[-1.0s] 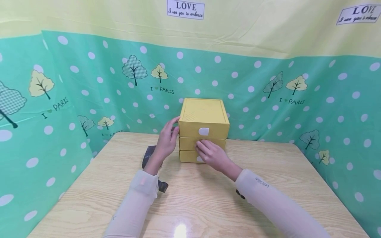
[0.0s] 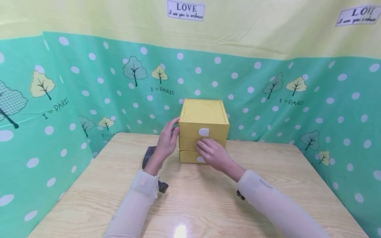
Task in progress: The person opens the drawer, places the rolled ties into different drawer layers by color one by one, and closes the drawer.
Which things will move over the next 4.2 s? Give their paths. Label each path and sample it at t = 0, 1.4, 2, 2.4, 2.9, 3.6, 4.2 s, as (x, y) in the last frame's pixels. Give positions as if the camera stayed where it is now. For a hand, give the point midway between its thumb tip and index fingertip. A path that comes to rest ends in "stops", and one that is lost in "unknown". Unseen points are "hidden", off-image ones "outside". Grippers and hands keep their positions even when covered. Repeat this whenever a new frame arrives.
yellow drawer with white tab: (197, 158) (197, 158) (197, 158) (197, 158) (197, 158) (197, 158) (212, 158)
left hand: (177, 122) (177, 122) (176, 122) (175, 123) (179, 135) (198, 162) (204, 167)
right hand: (195, 147) (223, 126) stops

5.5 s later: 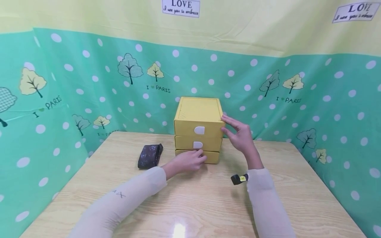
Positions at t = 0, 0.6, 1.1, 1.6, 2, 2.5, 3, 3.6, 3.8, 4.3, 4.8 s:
yellow drawer with white tab: (207, 157) (207, 158) (206, 160) (203, 159) (201, 159) (200, 160) (198, 162) (198, 164) stops
left hand: (196, 160) (196, 162) (196, 165) (197, 168) (197, 169) (197, 171) (197, 174) (198, 177) (198, 178) (198, 181) (198, 185)

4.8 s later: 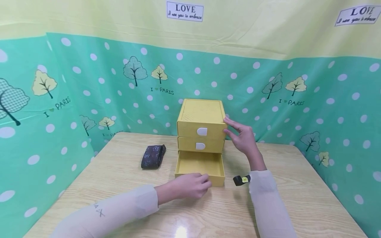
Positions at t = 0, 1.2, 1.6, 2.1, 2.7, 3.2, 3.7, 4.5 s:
yellow drawer with white tab: (200, 167) (200, 171) (200, 172) stops
left hand: (200, 185) (200, 194) (199, 197) (200, 202) (203, 204) (195, 193) (176, 170) (155, 160)

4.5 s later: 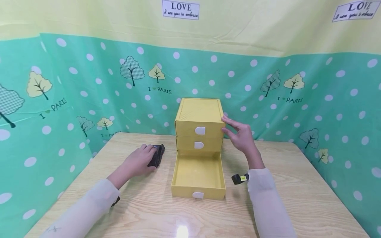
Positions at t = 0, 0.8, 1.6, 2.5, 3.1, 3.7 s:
dark patterned rolled tie: (156, 155) (159, 153) (159, 145) (162, 141) (177, 149) (191, 154)
left hand: (153, 160) (153, 156) (150, 148) (153, 144) (167, 152) (184, 155)

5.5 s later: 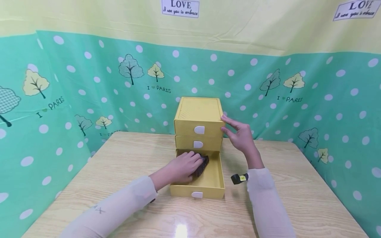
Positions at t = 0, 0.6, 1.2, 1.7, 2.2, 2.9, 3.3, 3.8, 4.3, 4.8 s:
left hand: (195, 169) (196, 174) (195, 176) (199, 188) (205, 201) (197, 202) (197, 201) (198, 200) (198, 199) (198, 194)

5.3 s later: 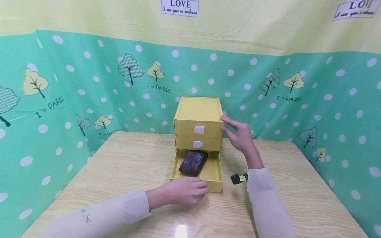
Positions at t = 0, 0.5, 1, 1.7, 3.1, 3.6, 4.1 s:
yellow drawer with white tab: (201, 173) (201, 172) (201, 171) (202, 169) (203, 164) stops
left hand: (197, 192) (197, 190) (197, 187) (198, 184) (198, 176) (198, 176) (198, 173)

